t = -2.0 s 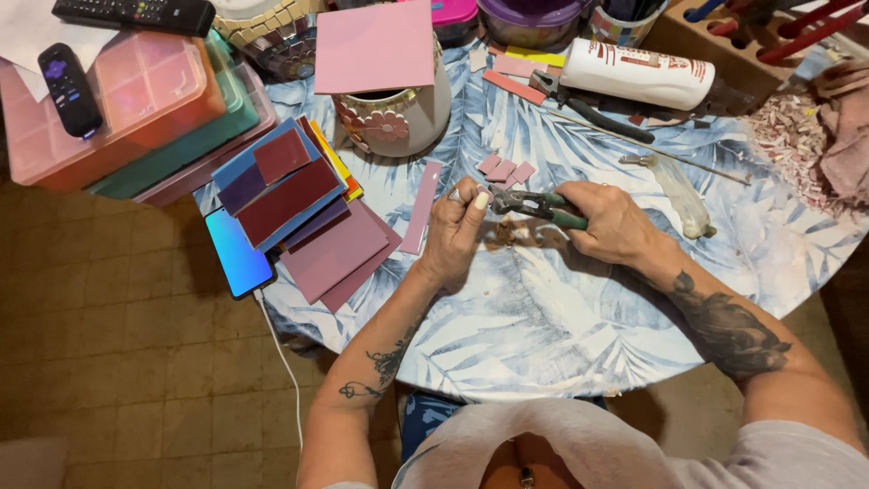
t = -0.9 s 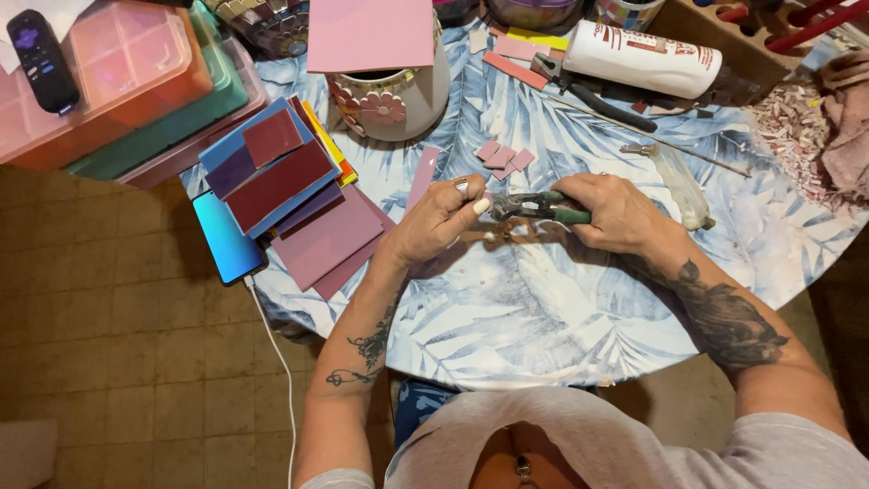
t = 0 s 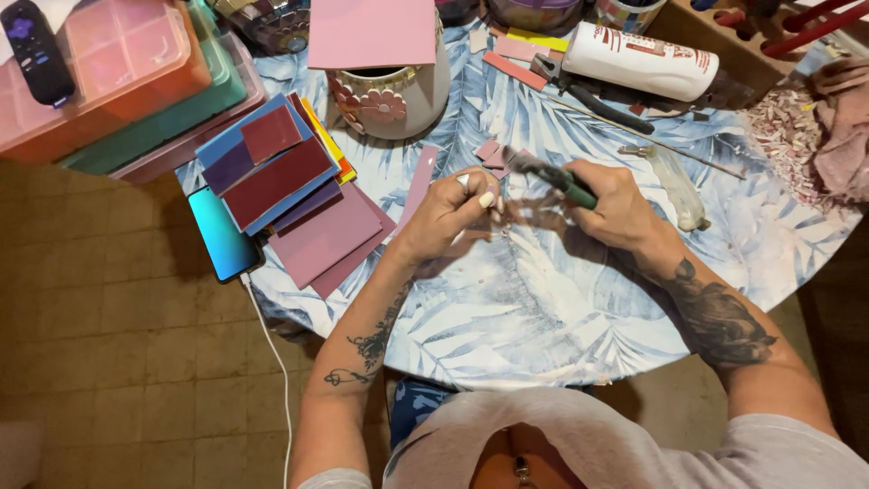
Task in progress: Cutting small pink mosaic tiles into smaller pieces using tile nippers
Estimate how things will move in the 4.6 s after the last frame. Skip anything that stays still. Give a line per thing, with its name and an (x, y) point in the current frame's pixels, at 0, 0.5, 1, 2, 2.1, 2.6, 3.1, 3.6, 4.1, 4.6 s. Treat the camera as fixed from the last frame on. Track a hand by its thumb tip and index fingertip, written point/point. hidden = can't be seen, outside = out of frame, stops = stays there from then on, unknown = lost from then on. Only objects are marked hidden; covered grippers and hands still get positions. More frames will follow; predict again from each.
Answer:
green-handled tile nippers: (549, 174) (562, 191) (562, 193) (591, 148) (602, 136) (604, 121) (598, 124) (600, 134) (562, 174) (564, 194)
small pink tile piece: (496, 202) (522, 212) (522, 213) (480, 177) (474, 170) (462, 157) (410, 133) (455, 148) (519, 213) (520, 200)
left hand: (493, 196)/(478, 213) (514, 212)/(524, 206) (512, 219)/(528, 206) (470, 181)/(485, 172) (464, 169)/(472, 162) (454, 177)/(459, 144) (414, 162)/(401, 124) (445, 163)/(446, 132) (513, 205)/(519, 190) (508, 189)/(521, 193)
right hand: (563, 209)/(559, 183) (531, 214)/(534, 197) (531, 216)/(538, 196) (554, 192)/(557, 175) (559, 187)/(563, 167) (560, 179)/(565, 160) (559, 181)/(562, 163) (556, 185)/(562, 164) (525, 219)/(534, 191) (527, 224)/(537, 196)

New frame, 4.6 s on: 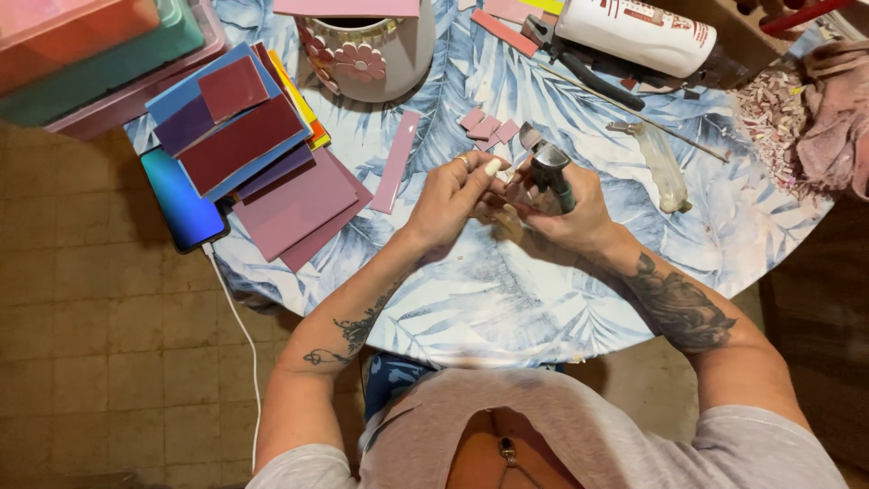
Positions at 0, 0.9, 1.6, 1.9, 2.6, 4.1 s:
green-handled tile nippers: (550, 171) (523, 171) stops
small pink tile piece: (504, 175) (473, 157) stops
left hand: (493, 164)/(506, 168) (466, 147)/(467, 170) (472, 147)/(468, 174) (464, 151)/(466, 174) stops
right hand: (510, 201)/(522, 172) (550, 196)/(541, 163) (547, 194)/(539, 163) (549, 194)/(543, 167) (548, 194)/(545, 165) (542, 187)/(552, 174)

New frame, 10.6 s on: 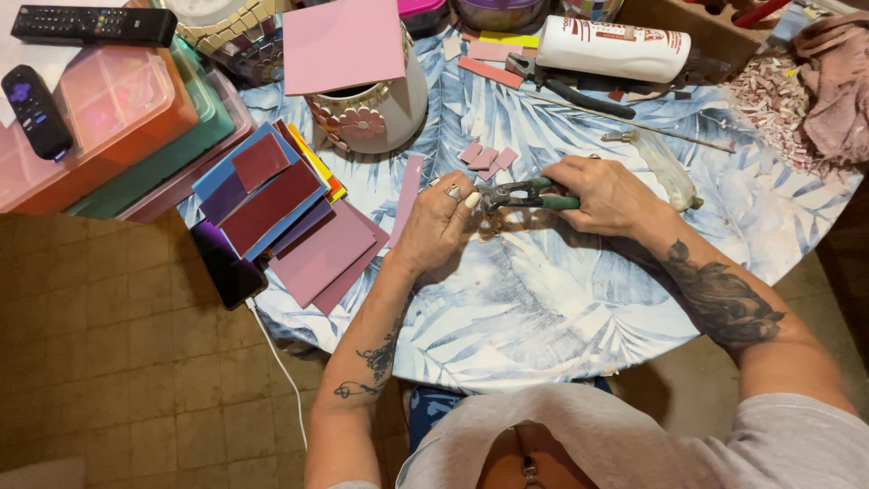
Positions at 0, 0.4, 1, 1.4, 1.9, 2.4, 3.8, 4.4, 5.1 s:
green-handled tile nippers: (527, 194) (527, 181) (543, 161) (542, 162) (525, 190) stops
small pink tile piece: (481, 196) (471, 184) (449, 170) (452, 170) (468, 179) (473, 180) (475, 189) stops
left hand: (475, 194)/(470, 210) (462, 181)/(466, 200) (433, 165)/(449, 154) (442, 171)/(454, 158) (467, 180)/(462, 174) (467, 178)/(464, 176) (467, 186)/(469, 202) (472, 185)/(474, 202) (470, 184)/(475, 206)
right hand: (546, 203)/(547, 182) (552, 203)/(546, 174) (555, 192)/(547, 161) (549, 187)/(545, 163) (547, 209)/(537, 179) (541, 208)/(533, 177) (548, 212)/(539, 182) (555, 214)/(543, 183) (554, 213)/(549, 191)

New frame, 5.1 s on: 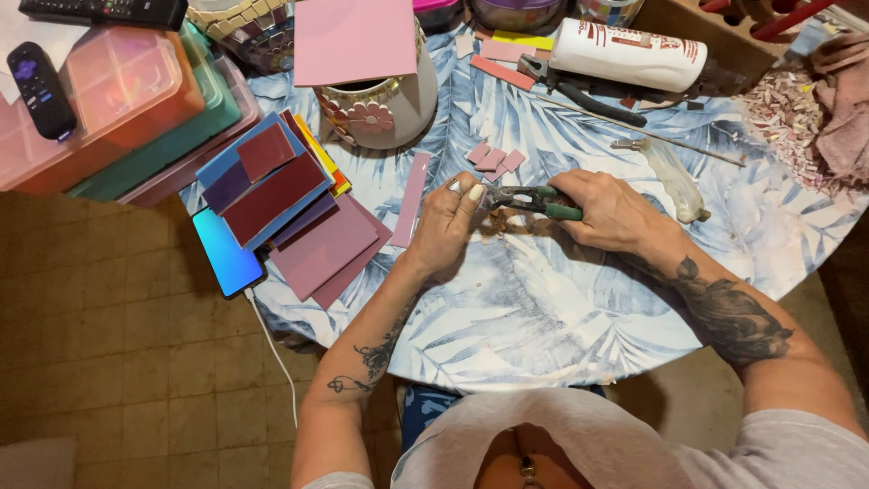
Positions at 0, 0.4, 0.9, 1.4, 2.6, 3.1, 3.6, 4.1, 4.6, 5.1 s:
left hand: (476, 186)/(480, 208) (477, 187)/(480, 206) (478, 189)/(480, 208) (475, 191)/(480, 208) (474, 190)/(479, 209) (467, 188)/(475, 208) (467, 184)/(477, 205) (458, 185)/(473, 201) (461, 189)/(475, 201) (461, 182)/(472, 206)
right hand: (559, 220)/(554, 197) (557, 221)/(552, 194) (558, 222)/(555, 197) (548, 217)/(558, 196) (548, 212)/(553, 192) (557, 219)/(546, 184) (552, 215)/(543, 179) (548, 219)/(538, 185) (551, 217)/(544, 188) (557, 210)/(548, 185)

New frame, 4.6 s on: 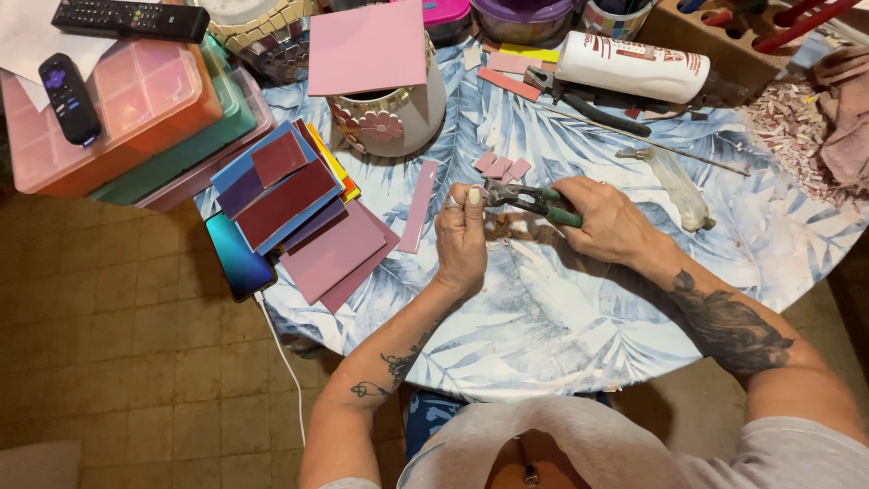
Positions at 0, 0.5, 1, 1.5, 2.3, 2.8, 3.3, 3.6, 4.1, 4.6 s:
green-handled tile nippers: (532, 201) (539, 193) (578, 145) (573, 148) (605, 136) (619, 128) (608, 132) (610, 132) (617, 138) (628, 119)
small pink tile piece: (483, 194) (479, 189) (474, 183) (472, 183) hidden hidden (457, 228) (467, 229) hidden hidden
left hand: (469, 194)/(482, 206) (469, 187)/(480, 210) (462, 182)/(474, 175) (459, 182)/(469, 174) (523, 261)/(521, 249) (486, 235)/(481, 229) (469, 247)/(465, 228) (472, 246)/(472, 229) (525, 171)/(527, 167) (513, 55)/(516, 46)
right hand: (557, 223)/(551, 195) (563, 216)/(554, 192) (568, 178)/(564, 189) (564, 179)/(559, 187) (591, 168)/(578, 173) (604, 158)/(587, 162) (591, 165)/(579, 167) (595, 165)/(584, 167) (601, 168)/(589, 170) (610, 155)/(601, 159)

